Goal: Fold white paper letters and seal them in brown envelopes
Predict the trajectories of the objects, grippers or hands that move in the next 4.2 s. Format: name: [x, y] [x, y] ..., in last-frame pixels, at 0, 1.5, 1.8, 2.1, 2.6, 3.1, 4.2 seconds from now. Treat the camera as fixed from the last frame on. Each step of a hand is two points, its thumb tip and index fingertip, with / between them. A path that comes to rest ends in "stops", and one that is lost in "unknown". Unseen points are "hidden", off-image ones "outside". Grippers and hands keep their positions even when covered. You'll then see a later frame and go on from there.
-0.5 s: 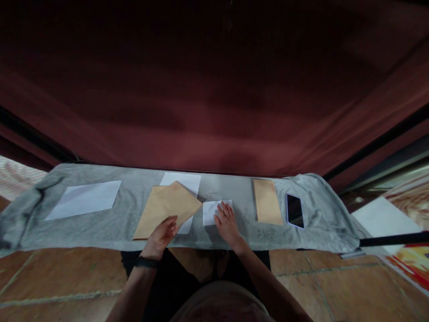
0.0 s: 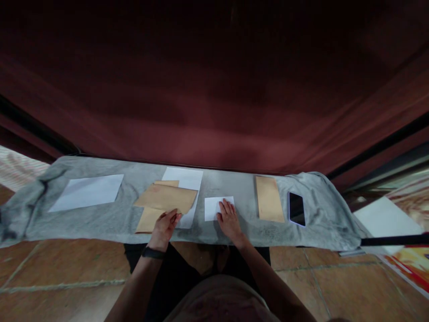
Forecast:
right hand: [219, 214]/[220, 203] [234, 227]/[231, 217] [234, 227]/[232, 215] [236, 223]/[232, 214] [230, 208]/[228, 198] [234, 227]/[231, 215] [231, 226]/[229, 214]

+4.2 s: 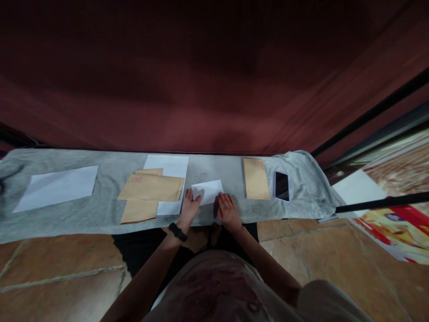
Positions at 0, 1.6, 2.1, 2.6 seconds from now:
folded white paper letter: [207, 192] [217, 198] stops
left hand: [201, 196]/[198, 190] [169, 205]/[157, 191] [169, 205]/[155, 193] [169, 205]/[154, 193]
right hand: [219, 209]/[217, 198] [193, 189]/[189, 188] [173, 188]/[174, 191] [159, 188]/[162, 190]

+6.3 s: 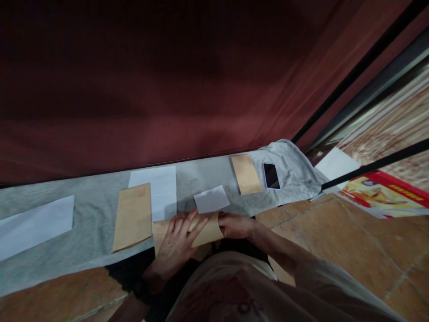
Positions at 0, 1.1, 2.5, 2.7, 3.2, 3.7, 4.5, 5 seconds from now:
brown envelope: [188, 232] [167, 219] [186, 211] [186, 211] [195, 197] [202, 185] [202, 187] [201, 190]
folded white paper letter: [211, 199] [220, 189] [210, 198] [210, 198] [219, 191] [221, 196] hidden hidden
left hand: [195, 238]/[205, 218] [182, 223]/[178, 199] [198, 219]/[197, 194] [198, 219]/[198, 194] [200, 211]/[197, 189] [212, 205]/[208, 200] [204, 210]/[199, 204] [202, 209]/[200, 210]

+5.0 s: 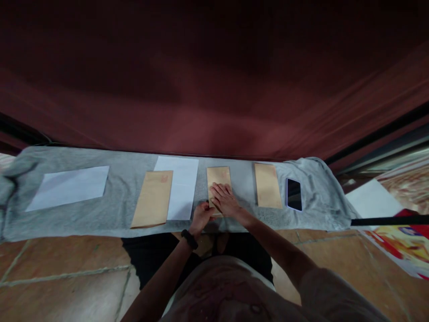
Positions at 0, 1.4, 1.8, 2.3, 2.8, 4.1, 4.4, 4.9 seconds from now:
left hand: [217, 210]/[214, 210] [214, 205]/[209, 204] [213, 207]/[209, 204] [212, 211]/[207, 203] [210, 215]/[216, 208] [231, 183]/[231, 173] [233, 191]/[234, 180] [230, 210]/[234, 198]
right hand: [212, 201]/[210, 189] [222, 203]/[219, 192] [221, 183]/[222, 172] [224, 212]/[223, 198] [228, 214]/[224, 205] [231, 213]/[226, 208] [232, 212]/[227, 209] [235, 210]/[229, 208]

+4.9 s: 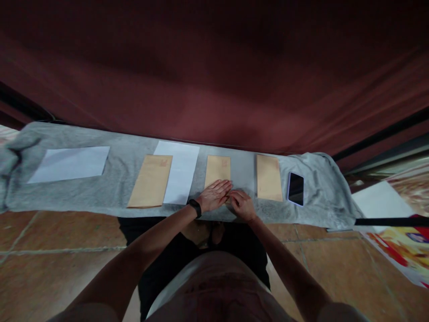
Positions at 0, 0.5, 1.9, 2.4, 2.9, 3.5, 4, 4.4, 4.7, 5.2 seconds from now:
brown envelope: [218, 179] [218, 179] [218, 179] [219, 178] [219, 178] [218, 178] [218, 178] [219, 179] [220, 177] [232, 173]
left hand: [227, 198]/[232, 187] [226, 212]/[230, 198] [219, 206]/[224, 201] [215, 200]/[220, 197] [213, 200]/[221, 191] [230, 172]/[230, 162] [216, 186]/[217, 176] [209, 200]/[207, 186] [214, 197]/[211, 181] [224, 194]/[220, 187]
right hand: [233, 199]/[227, 197] [230, 198]/[226, 190] [224, 206]/[221, 194] [228, 200]/[223, 197] [217, 213]/[217, 199] [218, 211]/[217, 198] [218, 212]/[215, 199] [217, 211]/[216, 198] [218, 204]/[220, 192] [235, 193]/[226, 196]

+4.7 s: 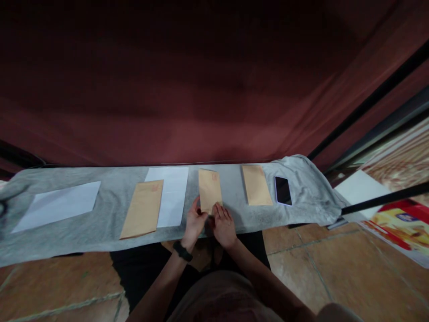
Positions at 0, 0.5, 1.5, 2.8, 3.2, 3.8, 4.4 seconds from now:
brown envelope: [210, 191] [220, 186] [214, 193] stops
left hand: [207, 212]/[202, 197] [216, 207]/[211, 202] [222, 193]/[222, 183] [225, 220]/[229, 207] [224, 233]/[226, 218] [225, 233]/[229, 216] [221, 235]/[224, 217]
right hand: [212, 218]/[212, 206] [226, 204]/[218, 209] [223, 223]/[217, 214] [230, 218]/[225, 217] [221, 212]/[216, 205] [217, 191]/[216, 180] [223, 217]/[220, 204]

